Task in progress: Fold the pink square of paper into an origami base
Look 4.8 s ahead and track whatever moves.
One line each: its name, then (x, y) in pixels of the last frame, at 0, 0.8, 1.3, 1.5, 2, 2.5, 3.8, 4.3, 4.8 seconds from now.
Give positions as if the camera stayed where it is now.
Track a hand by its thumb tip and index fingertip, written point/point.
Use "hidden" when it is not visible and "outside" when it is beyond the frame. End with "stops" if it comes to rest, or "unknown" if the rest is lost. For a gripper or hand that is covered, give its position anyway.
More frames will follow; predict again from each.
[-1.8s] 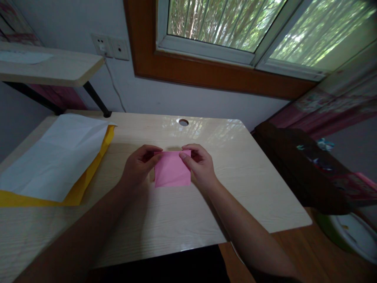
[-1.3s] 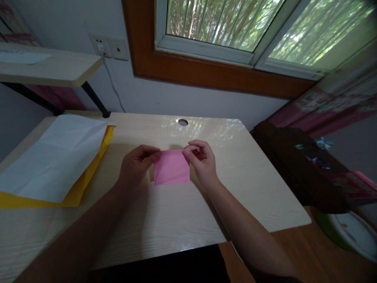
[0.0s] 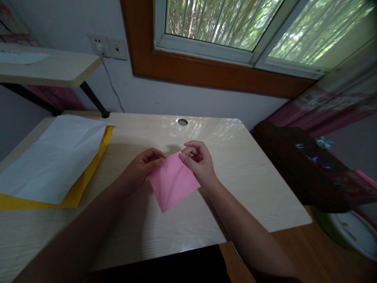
pink folded paper square: (173, 181) (167, 173) (167, 175) (165, 172) (165, 168) (170, 169) (164, 159) (161, 154) (163, 152)
left hand: (166, 161)/(163, 160) (163, 157)/(160, 157) (165, 160)/(163, 157) (162, 158)/(160, 153) (160, 155)/(157, 150) (162, 157)/(159, 151) (161, 154)/(161, 152) (157, 149)/(157, 149) (153, 149)/(151, 151)
right hand: (180, 156)/(186, 146) (174, 162)/(175, 152) (173, 165)/(176, 151) (175, 162)/(179, 150) (179, 155)/(183, 155) (181, 152)/(186, 153) (177, 153)/(183, 143) (174, 156)/(177, 146) (181, 151)/(186, 142)

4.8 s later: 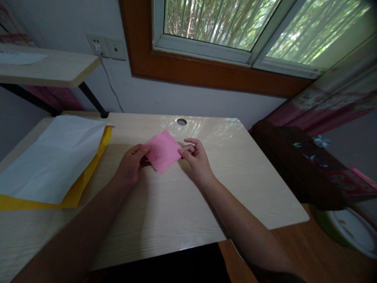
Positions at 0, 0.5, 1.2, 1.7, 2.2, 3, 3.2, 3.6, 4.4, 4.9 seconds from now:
pink folded paper square: (163, 152) (158, 169) (168, 165) (170, 174) (169, 173) (168, 172) (167, 174) (165, 171) (162, 166) (165, 164)
left hand: (152, 148)/(151, 150) (159, 157)/(158, 158) (162, 160)/(162, 149) (166, 162)/(170, 151) (165, 160)/(168, 149) (165, 159)/(165, 150) (167, 160)/(164, 149) (163, 157)/(159, 146) (155, 148)/(157, 155) (154, 147)/(156, 157)
right hand: (180, 150)/(185, 142) (172, 162)/(176, 148) (178, 153)/(176, 153) (173, 155)/(169, 156) (172, 156)/(169, 151) (173, 156)/(168, 154) (172, 158)/(168, 157) (170, 159)/(171, 150) (176, 153)/(180, 145) (181, 150)/(185, 143)

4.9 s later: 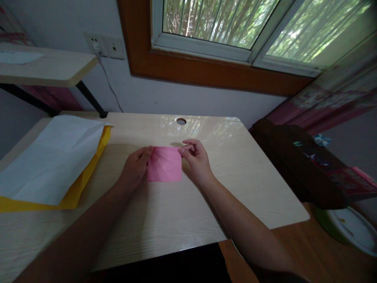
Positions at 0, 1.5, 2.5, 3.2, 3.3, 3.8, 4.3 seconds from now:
pink folded paper square: (164, 164) (170, 167) (167, 158) (169, 164) (170, 164) (173, 163) (176, 164)
left hand: (154, 147)/(155, 157) (157, 157)/(156, 146) (160, 165)/(164, 154) (164, 166)/(168, 155) (165, 168)/(169, 156) (167, 170)/(170, 156) (174, 179)/(183, 172)
right hand: (180, 150)/(185, 143) (187, 148)/(186, 145) (173, 161)/(171, 149) (169, 171)/(169, 152) (171, 170)/(170, 152) (185, 163)/(181, 150) (184, 158)/(182, 147)

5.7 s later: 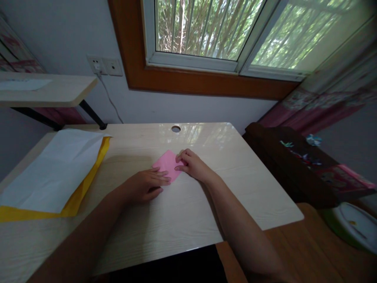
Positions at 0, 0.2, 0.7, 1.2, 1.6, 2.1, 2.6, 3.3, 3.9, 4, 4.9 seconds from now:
pink folded paper square: (168, 167) (170, 166) (167, 168) (167, 166) (165, 166) (166, 169) (168, 172) (163, 174) stops
left hand: (161, 190)/(173, 185) (157, 181)/(165, 178) (157, 173)/(165, 170) (160, 179)/(168, 169) (159, 178)/(166, 171) (160, 183)/(168, 175) (162, 183)/(169, 176) (155, 186)/(164, 182) (152, 193)/(166, 191) (152, 193)/(166, 191) (149, 195)/(161, 195)
right hand: (177, 168)/(177, 163) (179, 167)/(178, 164) (177, 172)/(174, 166) (182, 163)/(174, 162) (178, 166)/(173, 163) (173, 172)/(172, 172) (174, 168)/(170, 158) (164, 167)/(162, 159) (167, 164)/(163, 157) (167, 163)/(163, 158) (171, 172)/(171, 174)

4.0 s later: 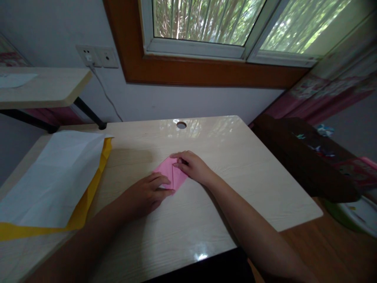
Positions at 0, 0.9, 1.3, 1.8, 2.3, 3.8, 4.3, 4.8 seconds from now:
right hand: (175, 163)/(170, 157) (181, 173)/(181, 175) (182, 184)/(181, 179) (182, 183)/(180, 179) (182, 180)/(179, 176) (181, 177)/(178, 176) (178, 170)/(177, 170) (181, 169)/(178, 173)

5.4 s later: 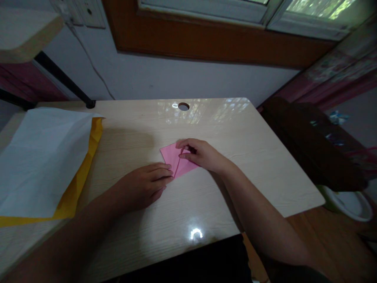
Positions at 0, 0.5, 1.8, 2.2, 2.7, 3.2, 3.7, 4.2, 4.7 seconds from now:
right hand: (181, 155)/(177, 149) (189, 155)/(184, 147) (185, 155)/(186, 157) (183, 152)/(188, 155) (185, 152)/(188, 155) (184, 152)/(188, 154) (184, 152)/(188, 155) (185, 151)/(187, 154) (187, 150)/(188, 153)

